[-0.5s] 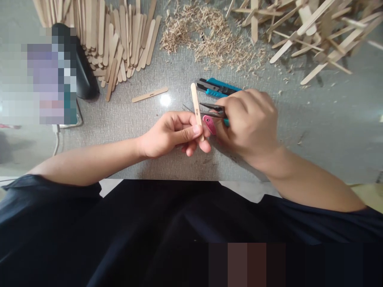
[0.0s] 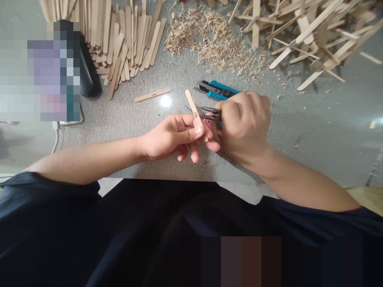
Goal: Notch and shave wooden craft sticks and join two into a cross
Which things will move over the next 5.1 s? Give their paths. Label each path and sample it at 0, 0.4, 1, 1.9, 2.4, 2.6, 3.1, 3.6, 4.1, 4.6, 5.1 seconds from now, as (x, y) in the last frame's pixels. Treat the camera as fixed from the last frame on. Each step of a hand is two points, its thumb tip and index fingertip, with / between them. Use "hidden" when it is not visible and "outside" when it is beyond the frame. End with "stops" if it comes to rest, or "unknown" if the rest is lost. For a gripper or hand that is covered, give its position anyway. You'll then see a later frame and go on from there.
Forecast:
slotted wooden craft stick: (196, 112) (197, 113) (204, 134) (212, 119) (216, 138) (218, 138) (223, 132) (222, 152) (221, 148) (218, 147) (217, 122)
green-handled needle-nose pliers: (217, 115) (216, 120) (220, 129) (229, 120) (224, 132) (225, 133) (219, 125) (221, 142) (223, 140) (222, 146) (226, 130)
left hand: (218, 130)/(205, 140) (225, 130)/(206, 142) (217, 115)/(188, 126) (202, 121)/(178, 137) (208, 134)/(183, 137) (208, 133)/(187, 140) (214, 136)/(183, 149) (206, 142)/(185, 152) (204, 138)/(183, 148) (206, 146)/(180, 151) (221, 150)/(193, 158)
right hand: (209, 115)/(213, 116) (206, 123)/(206, 113) (212, 129)/(207, 125) (209, 121)/(219, 118) (208, 136)/(210, 135) (208, 138)/(211, 134) (208, 129)/(210, 126) (211, 145)/(214, 145) (212, 143)/(226, 146) (214, 149)/(220, 151) (215, 127)/(219, 126)

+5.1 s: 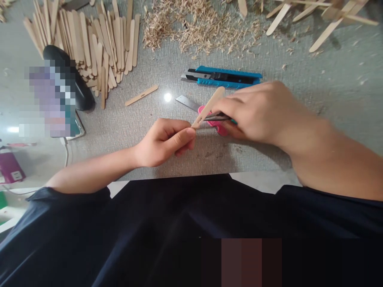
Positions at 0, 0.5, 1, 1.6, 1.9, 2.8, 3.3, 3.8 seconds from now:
slotted wooden craft stick: (203, 113) (201, 108) (207, 127) (201, 136) (198, 138) (206, 132) (203, 132) (201, 134)
green-handled needle-nose pliers: (224, 118) (225, 110) (228, 104) (220, 121) (220, 123) (236, 106) (224, 116) hidden
left hand: (209, 142)/(187, 154) (196, 124)/(176, 142) (181, 122)/(195, 122) (176, 122)/(192, 114) (176, 123)/(195, 118) (189, 130)/(191, 126) (184, 126)/(193, 130) (184, 132)/(189, 126)
right hand: (211, 117)/(217, 115) (208, 115)/(218, 109) (212, 108)/(222, 109) (209, 122)/(217, 117) (205, 118)/(217, 117) (229, 99)/(229, 99) (212, 105)/(220, 111) unknown

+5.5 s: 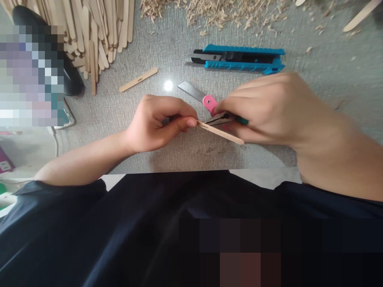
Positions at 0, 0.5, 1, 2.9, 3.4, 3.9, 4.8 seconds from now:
slotted wooden craft stick: (212, 130) (208, 108) (208, 121) (146, 131) stops
green-handled needle-nose pliers: (229, 117) (243, 95) (229, 107) hidden hidden hidden (233, 60)
blue utility knife: (238, 58) (238, 58) (238, 58) (238, 58) (238, 58) (238, 58) (220, 65)
pink folding knife: (210, 104) (228, 83) (227, 85) (227, 85) (227, 85) (227, 85) hidden
left hand: (200, 123)/(196, 128) (194, 110)/(178, 128) (197, 119)/(205, 121) (336, 204)/(317, 154) (319, 175)/(314, 183) (362, 171)/outside (119, 88)/(121, 92)
right hand: (209, 121)/(223, 118) (234, 96)/(240, 101) (219, 87)/(234, 108) unknown

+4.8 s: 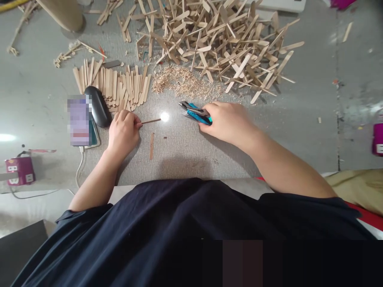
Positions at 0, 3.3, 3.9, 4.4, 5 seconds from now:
slotted wooden craft stick: (148, 122) hidden (170, 128) (146, 107) (147, 115)
green-handled needle-nose pliers: (203, 113) (245, 124) (241, 110) (182, 126) (187, 113)
blue utility knife: (196, 116) (229, 124) (229, 111) (233, 115) (233, 115)
pink folding knife: hidden hidden (241, 126) (233, 124) (233, 124)
right hand: (201, 124)/(204, 119) (233, 133)/(229, 123) (224, 119)/(233, 108) (180, 128)/(186, 122) (185, 134)/(188, 123)

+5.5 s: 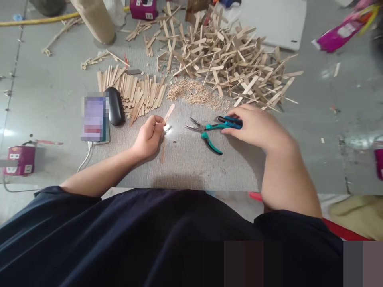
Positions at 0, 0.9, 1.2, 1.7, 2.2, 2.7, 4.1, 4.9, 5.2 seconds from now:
slotted wooden craft stick: (163, 151) (163, 151) (163, 151) (163, 151) (165, 147) hidden (184, 129) (185, 127) (185, 131)
slotted wooden craft stick: (168, 115) (166, 112) (167, 111) (157, 108) (168, 117) (169, 131) hidden hidden (170, 128)
blue utility knife: (230, 121) (248, 109) (181, 156) (191, 129) (170, 169) (177, 161) (200, 134) (201, 131) (211, 126)
left hand: (160, 124)/(160, 129) (159, 120)/(160, 125) (159, 119)/(159, 124) (155, 113)/(151, 124) (159, 123)/(160, 126) (163, 130)/(163, 131) (181, 129)/(174, 141) stops
right hand: (220, 129)/(225, 119) (231, 111)/(231, 111) (175, 152)/(180, 153) (185, 134)/(187, 122) (172, 158)/(162, 158) (173, 149)/(174, 154) (187, 132)/(186, 119) (186, 132)/(189, 118) (192, 126)/(192, 133)

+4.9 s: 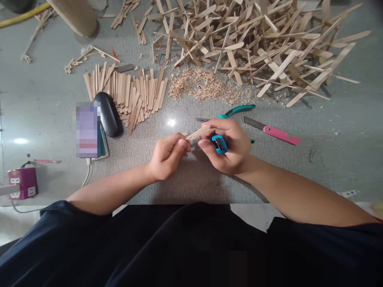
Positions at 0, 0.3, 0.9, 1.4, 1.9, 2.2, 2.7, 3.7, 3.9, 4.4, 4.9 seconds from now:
slotted wooden craft stick: (195, 135) (195, 140) (181, 132) (214, 175) (202, 169) stops
slotted wooden craft stick: hidden (175, 139) (175, 139) (175, 139) (175, 139) (179, 137) (189, 138) (186, 126) (185, 121) (185, 116) (185, 114)
blue utility knife: (220, 144) (234, 137) (212, 145) (227, 122) (225, 119) (222, 119) (239, 112) (220, 124) (217, 126) (208, 134) (208, 133)
left hand: (188, 140)/(187, 154) (188, 140)/(186, 155) (190, 146)/(186, 147) (202, 173)/(195, 171) (176, 141)/(177, 132) (171, 138)/(169, 136) (179, 136)/(179, 139) (193, 121)/(184, 132) (191, 124)/(185, 133) (188, 125)/(182, 135) (188, 125)/(182, 136)
right hand: (198, 143)/(200, 125) (205, 136)/(206, 143) (188, 147)/(193, 153) (202, 125)/(208, 136) (203, 122)/(208, 134) (203, 120)/(208, 132) (221, 116)/(212, 127) unknown

